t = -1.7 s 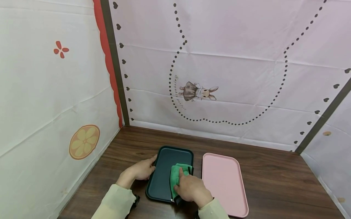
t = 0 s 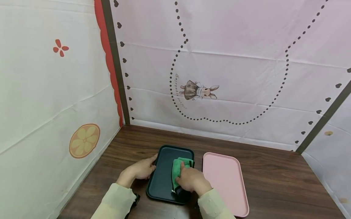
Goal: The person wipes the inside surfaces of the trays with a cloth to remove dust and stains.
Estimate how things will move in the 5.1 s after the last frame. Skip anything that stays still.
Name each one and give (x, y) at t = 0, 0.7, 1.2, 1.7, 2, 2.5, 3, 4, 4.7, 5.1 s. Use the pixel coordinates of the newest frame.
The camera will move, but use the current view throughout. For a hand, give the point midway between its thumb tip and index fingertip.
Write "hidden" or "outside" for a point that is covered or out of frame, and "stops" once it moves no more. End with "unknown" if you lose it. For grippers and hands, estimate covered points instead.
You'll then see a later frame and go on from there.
green cleaning cloth: (179, 170) (180, 168) (180, 166) (181, 165) (181, 164) (181, 163) (182, 160) stops
right hand: (171, 169) (172, 166) (172, 164) (173, 163) (173, 162) (173, 161) (174, 158) stops

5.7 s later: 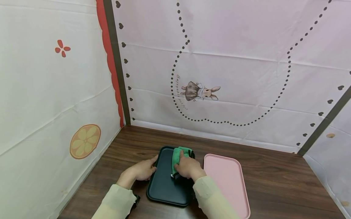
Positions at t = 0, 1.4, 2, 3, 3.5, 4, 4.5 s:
green cleaning cloth: (179, 158) (174, 157) (173, 157) (169, 157) stops
right hand: (171, 157) (165, 156) (164, 156) (161, 155) (159, 155) stops

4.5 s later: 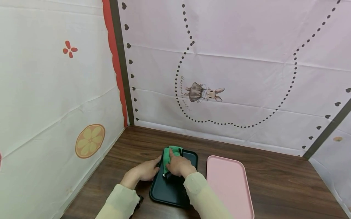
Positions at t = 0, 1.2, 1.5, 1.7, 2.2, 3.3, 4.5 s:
green cleaning cloth: (170, 158) (169, 162) (168, 163) (167, 164) (166, 167) (165, 170) (165, 172)
right hand: (161, 156) (159, 160) (158, 162) (158, 163) (157, 165) (156, 169) (155, 171)

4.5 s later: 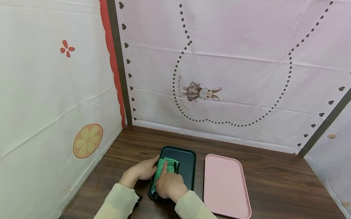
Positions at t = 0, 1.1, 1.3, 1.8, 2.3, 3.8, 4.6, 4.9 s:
green cleaning cloth: (163, 172) (164, 172) (164, 173) (166, 174) (167, 174) (172, 175) (175, 175) (176, 176)
right hand: (153, 170) (154, 171) (155, 171) (156, 172) (157, 172) (162, 174) (165, 175) (167, 175)

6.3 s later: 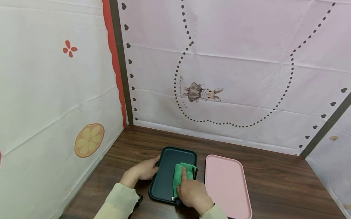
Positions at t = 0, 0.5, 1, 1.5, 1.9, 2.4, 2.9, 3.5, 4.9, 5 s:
green cleaning cloth: (182, 177) (182, 177) (183, 177) (183, 177) (183, 176) (184, 175) (184, 173) (185, 170) (186, 164) (186, 163)
right hand: (172, 176) (173, 176) (173, 176) (173, 176) (173, 175) (174, 174) (174, 172) (175, 169) (176, 162) (177, 162)

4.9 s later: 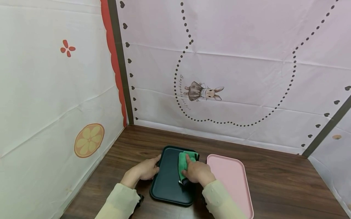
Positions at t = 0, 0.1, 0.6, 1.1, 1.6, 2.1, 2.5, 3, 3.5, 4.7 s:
green cleaning cloth: (186, 164) (186, 163) (187, 161) (186, 160) (185, 159) (184, 159) (182, 159) (180, 158) (177, 158) (173, 158)
right hand: (177, 162) (177, 162) (178, 159) (178, 158) (177, 158) (175, 157) (173, 157) (171, 157) (168, 156) (165, 156)

